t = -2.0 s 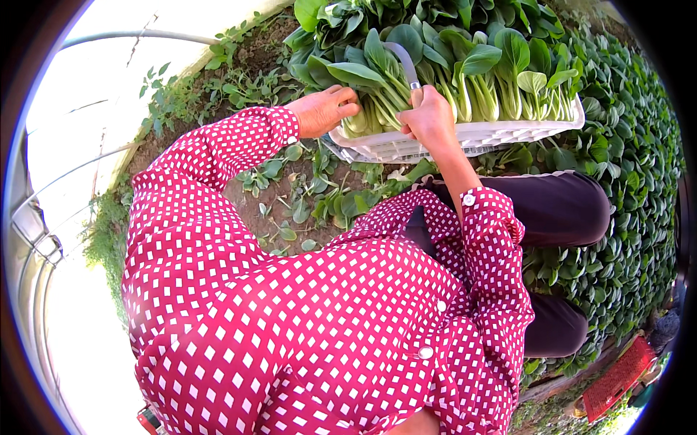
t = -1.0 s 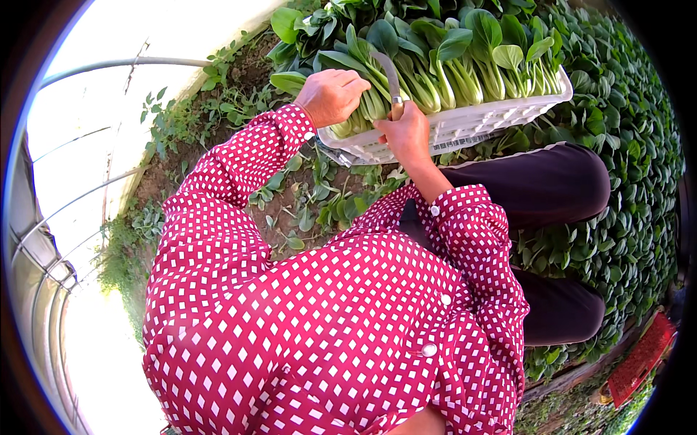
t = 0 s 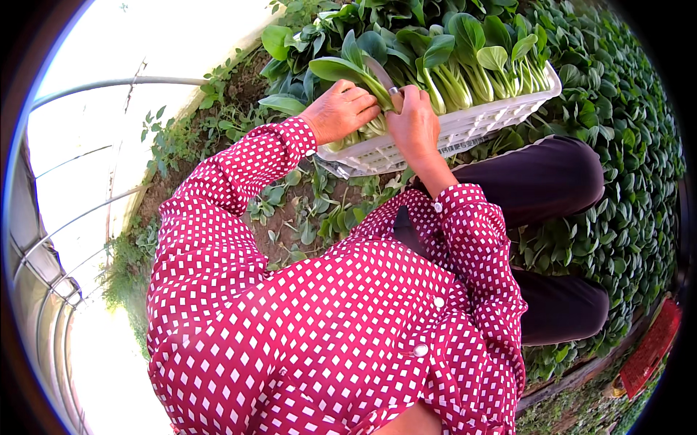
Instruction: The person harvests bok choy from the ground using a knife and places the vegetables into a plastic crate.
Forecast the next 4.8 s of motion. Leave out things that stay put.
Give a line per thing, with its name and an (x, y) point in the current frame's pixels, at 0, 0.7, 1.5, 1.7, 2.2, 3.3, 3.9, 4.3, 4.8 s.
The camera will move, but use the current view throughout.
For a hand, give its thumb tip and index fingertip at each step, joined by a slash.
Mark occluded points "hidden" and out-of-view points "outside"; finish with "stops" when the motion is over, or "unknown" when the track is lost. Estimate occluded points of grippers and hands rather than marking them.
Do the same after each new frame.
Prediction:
curved knife with wooden handle: (384, 79) (381, 86) (471, 89) (570, 149) (587, 359) (530, 239) (526, 234) (565, 270) (577, 278)
bunch of bok choy: hidden hidden hidden hidden hidden (570, 213) (561, 201) (562, 234) (567, 261)
small bunch of bok choy: (365, 80) (367, 84) (415, 84) (415, 84) hidden hidden hidden hidden hidden
left hand: (362, 115)/(377, 108) (355, 111)/(374, 105) (372, 102)/(394, 86) (367, 97)/(390, 77) (572, 264)/(584, 262) (551, 227)/(559, 230) (548, 214)/(544, 205) (545, 247)/(562, 245) (559, 276)/(570, 278)
right hand: (390, 110)/(404, 95) (385, 118)/(402, 106) (447, 123)/(457, 121) (534, 173)/(541, 172) (574, 362)/(572, 356) (531, 236)/(524, 239) (525, 234)/(520, 235) (556, 265)/(554, 262) (561, 277)/(564, 279)

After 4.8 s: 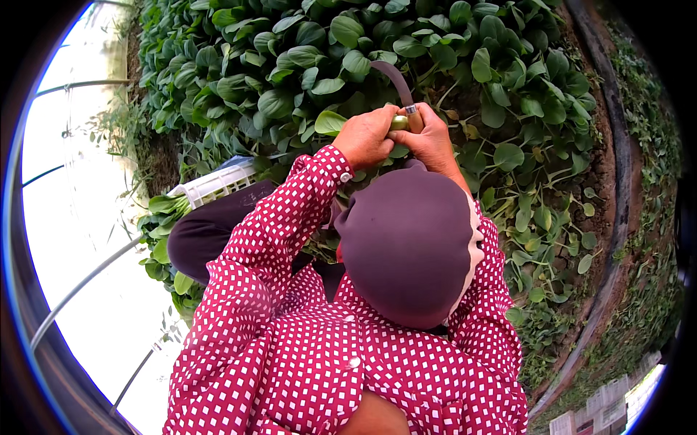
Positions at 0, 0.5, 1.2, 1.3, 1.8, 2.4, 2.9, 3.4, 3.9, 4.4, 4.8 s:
curved knife with wooden handle: (405, 96) (428, 110) (385, 122) (378, 125) (354, 133) (367, 160) (377, 94) (387, 111) (376, 85) (418, 115) (410, 104)
bunch of bok choy: (376, 123) (365, 133) (352, 157) (360, 138) (303, 147) (301, 147) (339, 158) (345, 129) (360, 140) (368, 141) (385, 84)
left hand: (393, 138)/(400, 112) (373, 140)/(376, 125) (369, 158)/(375, 138) (373, 141)/(371, 129) (323, 150)/(314, 138) (317, 154)/(312, 140) (343, 170)/(346, 147) (350, 130)/(340, 112) (368, 124)/(366, 111) (386, 129)/(383, 121) (392, 88)/(392, 76)
right hand: (395, 134)/(406, 118) (428, 137)/(437, 126) (363, 161)/(367, 152) (360, 162)/(364, 156) (351, 137)/(358, 136) (366, 167)/(372, 162) (365, 125)/(372, 113) (399, 140)/(398, 127) (371, 118)/(372, 106) (423, 129)/(430, 126) (428, 89)/(435, 95)

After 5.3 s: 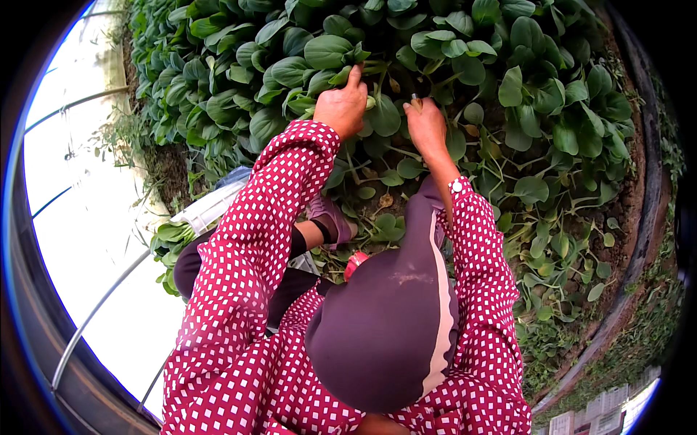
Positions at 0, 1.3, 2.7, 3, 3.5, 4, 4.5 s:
curved knife with wooden handle: (414, 98) (463, 89) (432, 94) (387, 97) (375, 96) (398, 113) (419, 77)
bunch of bok choy: (348, 103) (379, 168) (374, 149) (320, 114) (306, 127) (312, 120) (357, 168)
left hand: (353, 111)/(357, 92) (386, 186)/(391, 150) (394, 141)/(388, 117) (333, 124)/(334, 105) (318, 136)/(319, 115) (324, 133)/(325, 101) (369, 192)/(356, 139)
right hand: (405, 103)/(417, 107) (439, 126)/(447, 111) (416, 125)/(420, 121) (386, 107)/(395, 109) (370, 99)/(379, 102) (394, 123)/(404, 123) (397, 121)/(412, 104)

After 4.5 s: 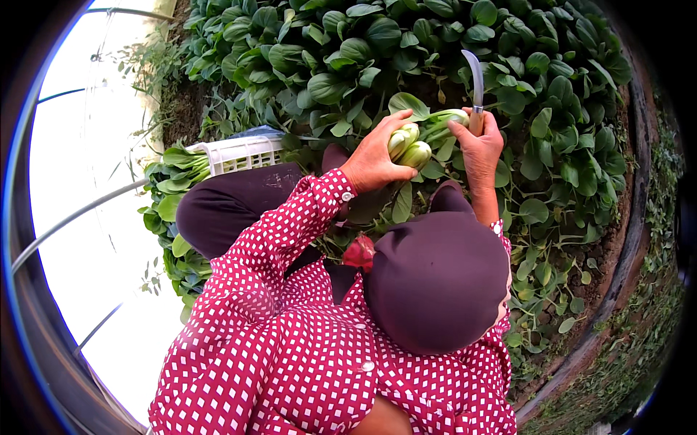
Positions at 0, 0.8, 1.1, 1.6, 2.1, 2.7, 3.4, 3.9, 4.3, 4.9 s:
curved knife with wooden handle: (478, 94) (417, 100) (420, 116) (399, 109) (392, 100) (409, 117) (423, 118) stops
bunch of bok choy: (405, 150) (390, 163) (382, 153) (338, 101) (331, 101) (335, 103) (330, 159) (325, 161) (307, 196) (265, 182)
left hand: (413, 172)/(414, 124) (405, 140)/(395, 116) (401, 152)/(397, 116) (349, 111)/(349, 70) (342, 112)/(336, 76) (347, 117)/(342, 83) (349, 162)/(319, 91) (324, 185)/(314, 101) (303, 212)/(297, 136) (222, 212)/(201, 133)
right hand: (451, 121)/(463, 112) (407, 127)/(420, 127) (419, 145)/(428, 139) (391, 117)/(404, 122) (390, 102)/(393, 116) (406, 125)/(416, 132) (392, 76)/(397, 42) (337, 79)/(324, 62) (315, 42)/(310, 37) (218, 97)/(204, 60)

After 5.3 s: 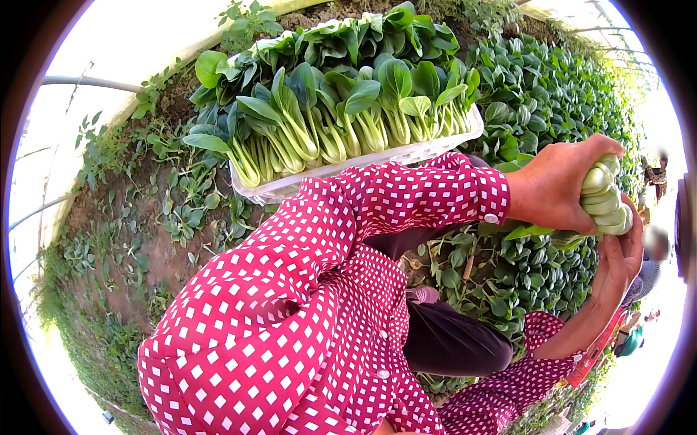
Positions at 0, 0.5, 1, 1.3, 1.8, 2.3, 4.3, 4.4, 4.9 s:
bunch of bok choy: (577, 204) (567, 170) (510, 117) (460, 84) (422, 42) (437, 29) (286, 53) (287, 54) (307, 48)
left hand: (589, 232)/(615, 151) (588, 179)/(579, 83) (532, 112)/(495, 36) (471, 60)/(432, 25) (442, 22)/(393, 6) (471, 10)/outside (279, 55)/(286, 39) (302, 43)/(311, 24) (306, 53)/(309, 32)
right hand: (612, 226)/(625, 199) (612, 167)/(619, 145) (555, 102)/(563, 93) (498, 53)/(507, 45) (445, 33)/(484, 16) (456, 28)/(468, 12) (308, 55)/(337, 36) (306, 54)/(336, 38) (324, 31)/(332, 31)

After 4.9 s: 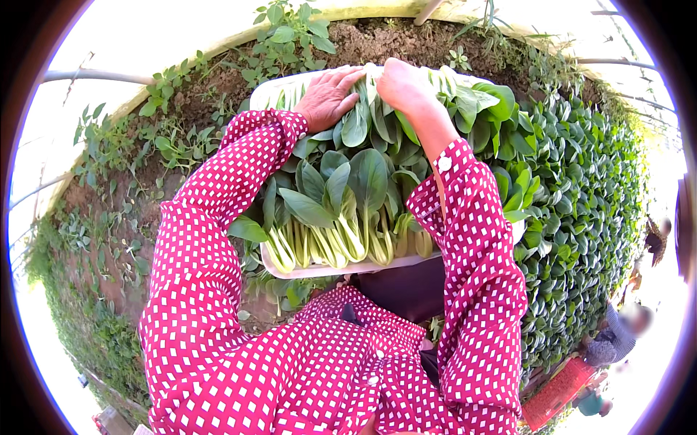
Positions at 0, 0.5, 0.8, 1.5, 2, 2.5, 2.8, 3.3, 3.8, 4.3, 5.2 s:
bunch of bok choy: (365, 109) (373, 108) (400, 112) (400, 112) (400, 112) (400, 112) (400, 112) (400, 112) (400, 112) (400, 112) hidden
left hand: (354, 97)/(362, 70) (356, 99)/(376, 85) (351, 104)/(373, 87) (343, 108)/(366, 93) (341, 110)/(365, 91) (342, 109)/(365, 90) (342, 106)/(364, 89) (339, 108)/(364, 90) (340, 112)/(364, 92) (353, 99)/(373, 82) (498, 317)/(503, 323)
right hand: (381, 78)/(389, 76) (395, 88)/(394, 77) (421, 62)/(435, 54) (436, 90)/(446, 74) (442, 78)/(440, 70) (431, 90)/(431, 75) (401, 85)/(409, 69) (416, 72)/(425, 58) (433, 106)/(452, 89) (482, 80)/(494, 68) (460, 342)/(458, 337)

